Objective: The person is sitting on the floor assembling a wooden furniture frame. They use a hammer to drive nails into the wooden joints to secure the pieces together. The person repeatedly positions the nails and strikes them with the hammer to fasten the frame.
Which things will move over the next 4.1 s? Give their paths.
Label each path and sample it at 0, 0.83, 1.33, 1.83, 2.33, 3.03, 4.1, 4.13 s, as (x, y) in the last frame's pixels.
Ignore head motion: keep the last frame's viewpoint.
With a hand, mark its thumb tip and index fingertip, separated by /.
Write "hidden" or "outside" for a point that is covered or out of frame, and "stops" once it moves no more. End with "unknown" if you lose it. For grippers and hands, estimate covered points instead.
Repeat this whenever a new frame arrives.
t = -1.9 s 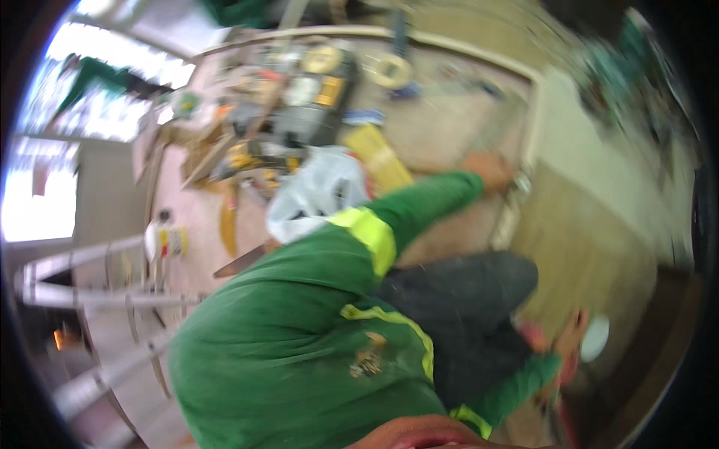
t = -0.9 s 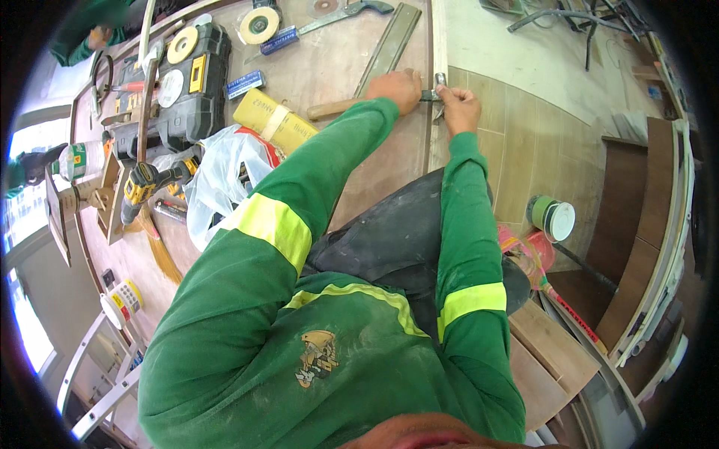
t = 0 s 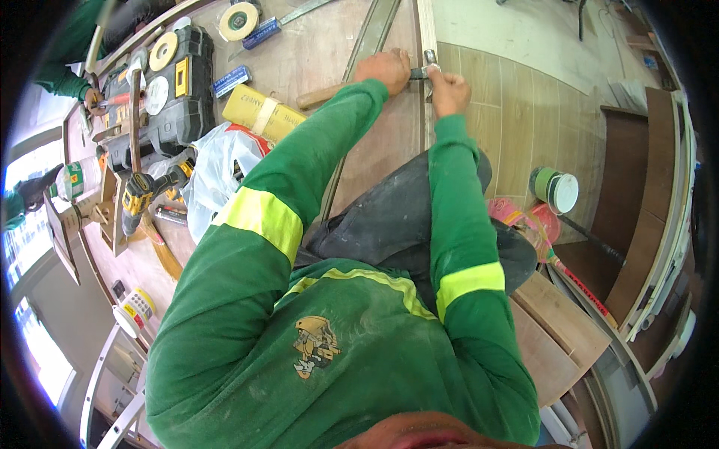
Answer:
right hand: (431, 70)/(438, 82) (431, 74)/(447, 83) (429, 72)/(451, 80) (433, 64)/(456, 74) (420, 59)/(440, 67) (423, 70)/(449, 78) (425, 59)/(448, 67) (425, 61)/(447, 69)

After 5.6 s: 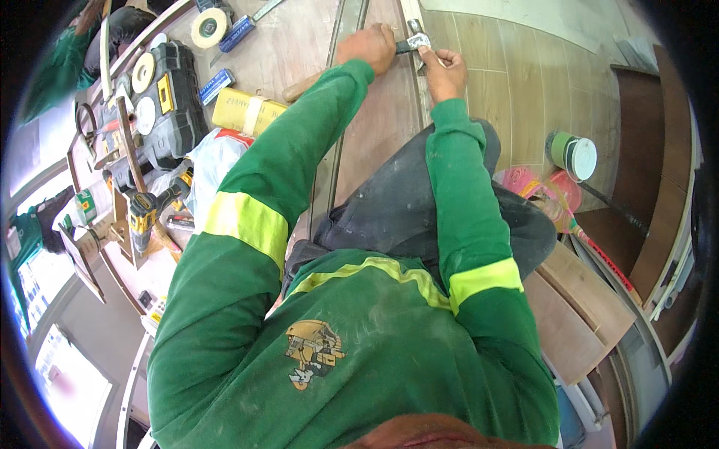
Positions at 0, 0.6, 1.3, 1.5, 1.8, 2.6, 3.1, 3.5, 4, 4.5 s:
small piece of sandpaper: (422, 48) (425, 47) (422, 37) (419, 30) (423, 30) hidden hidden (420, 40) hidden hidden
right hand: (420, 43)/(435, 47) (426, 44)/(431, 51) (423, 37)/(427, 44) (421, 32)/(426, 43) (424, 28)/(427, 37) (425, 30)/(423, 35) (420, 35)/(426, 42) (421, 40)/(431, 48) (415, 34)/(430, 43) (426, 35)/(440, 35)

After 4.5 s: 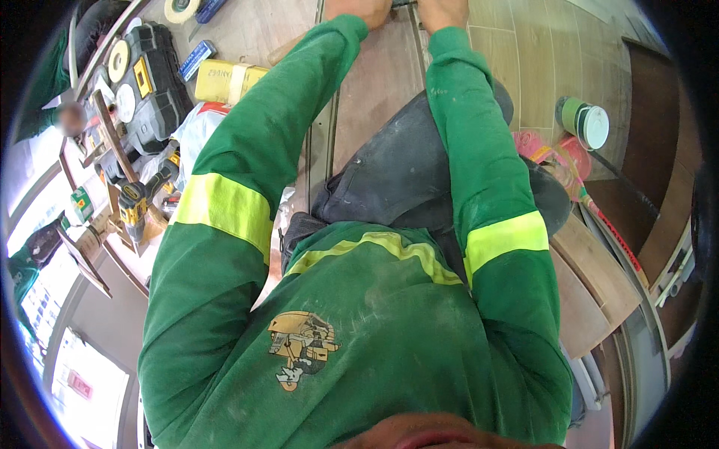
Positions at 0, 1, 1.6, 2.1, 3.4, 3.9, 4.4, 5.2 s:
small piece of sandpaper: hidden outside (417, 3) (419, 12) (413, 0) (412, 12) (416, 9) outside
right hand: outside outside/(438, 3) (414, 8)/(433, 20) (419, 12)/(430, 19) (413, 7)/(420, 15) (413, 8)/(420, 18) (417, 4)/(425, 15) outside/(427, 8)

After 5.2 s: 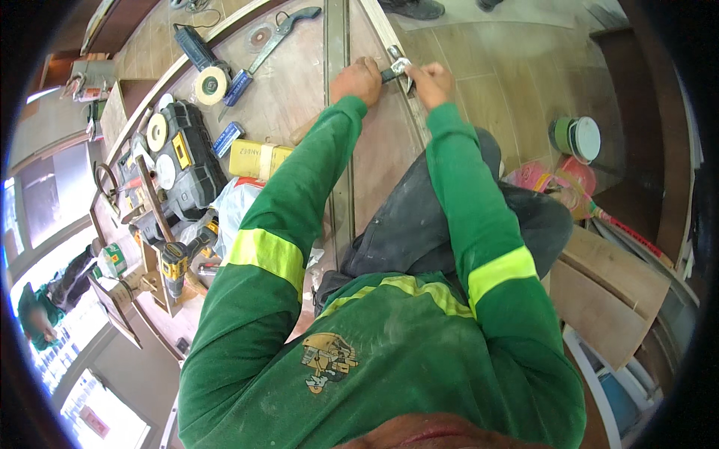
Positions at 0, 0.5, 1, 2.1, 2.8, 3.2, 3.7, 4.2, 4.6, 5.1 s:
claw hammer with wooden handle: (386, 75) (389, 74) (387, 75) (387, 75) (385, 75) (381, 74) (393, 71) (405, 72) (390, 70) (391, 71)
small piece of sandpaper: (408, 68) (409, 60) (407, 65) (411, 70) (405, 64) hidden hidden hidden (406, 60) (399, 57)
left hand: (371, 59)/(365, 68) (373, 62)/(369, 70) (372, 61)/(368, 69) (370, 59)/(366, 67) (370, 59)/(365, 66) (365, 80)/(355, 76) (380, 70)/(377, 73) (391, 71)/(386, 73) (374, 61)/(368, 65) (373, 65)/(366, 67)
right hand: (406, 69)/(416, 76) (407, 58)/(416, 66) (405, 64)/(416, 72) (407, 68)/(417, 75) (404, 63)/(414, 73) (404, 66)/(404, 70) (416, 60)/(427, 68) (430, 62)/(439, 64) (407, 56)/(419, 65) (399, 63)/(416, 68)

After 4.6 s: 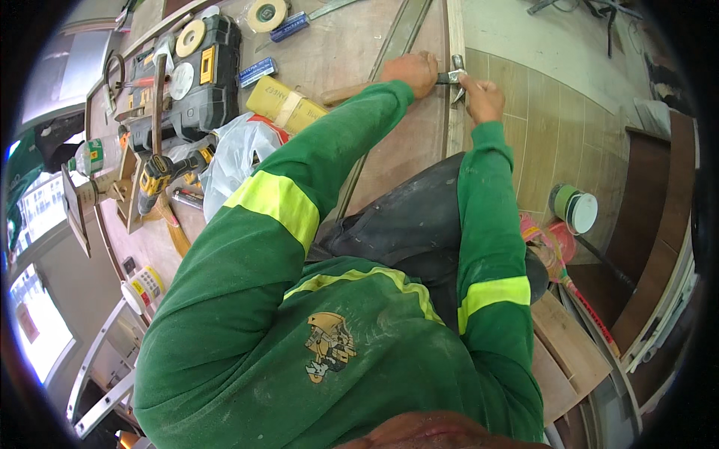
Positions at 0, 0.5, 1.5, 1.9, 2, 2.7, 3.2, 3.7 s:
claw hammer with wooden handle: (443, 79) (442, 80) (445, 86) (441, 81) (442, 82) (433, 75) (413, 54) (350, 128)
small piece of sandpaper: (461, 76) (456, 70) (459, 90) (451, 74) (455, 87) (525, 169) (549, 240) (552, 239)
left hand: (433, 64)/(424, 65) (430, 66)/(421, 66) (429, 66)/(424, 67) (427, 66)/(421, 65) (428, 62)/(421, 63) (444, 85)/(430, 73) (432, 70)/(415, 49) (368, 131)/(360, 132)
right hand: (464, 73)/(469, 86) (455, 75)/(466, 87) (456, 80)/(464, 92) (451, 76)/(463, 88) (452, 81)/(467, 93) (532, 172)/(526, 176) (552, 247)/(546, 246) (551, 250)/(548, 250)

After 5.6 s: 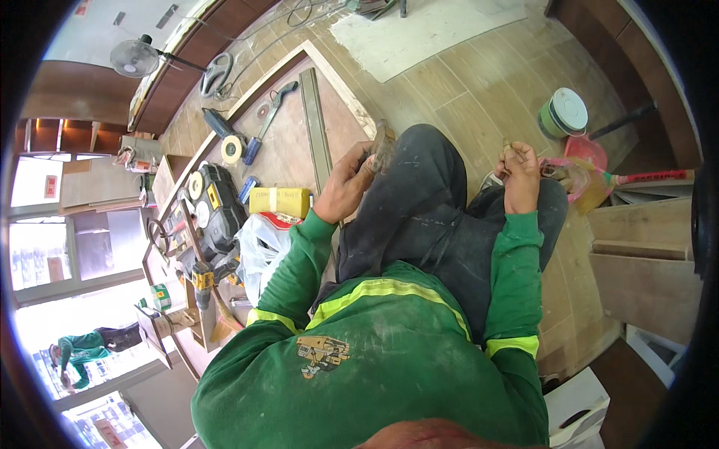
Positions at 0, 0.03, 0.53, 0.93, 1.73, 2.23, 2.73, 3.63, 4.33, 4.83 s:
claw hammer with wooden handle: (366, 161) (367, 160) (374, 144) (383, 140) (387, 146) (390, 145) (386, 149) stops
small piece of sandpaper: (507, 146) (506, 146) (461, 131) (382, 123) (385, 125) (387, 133) (387, 140) (389, 139) (385, 134) (389, 139)
left hand: (377, 159)/(385, 152) (377, 157)/(384, 151) (378, 140)/(375, 142) (391, 142)/(382, 141) (395, 143)/(382, 141) (397, 144)/(384, 137) (393, 146)/(384, 142) stops
right hand: (511, 150)/(511, 148) (510, 150)/(511, 147) (459, 140)/(463, 136) (391, 130)/(392, 121) (399, 141)/(391, 128) (401, 148)/(393, 134) stops

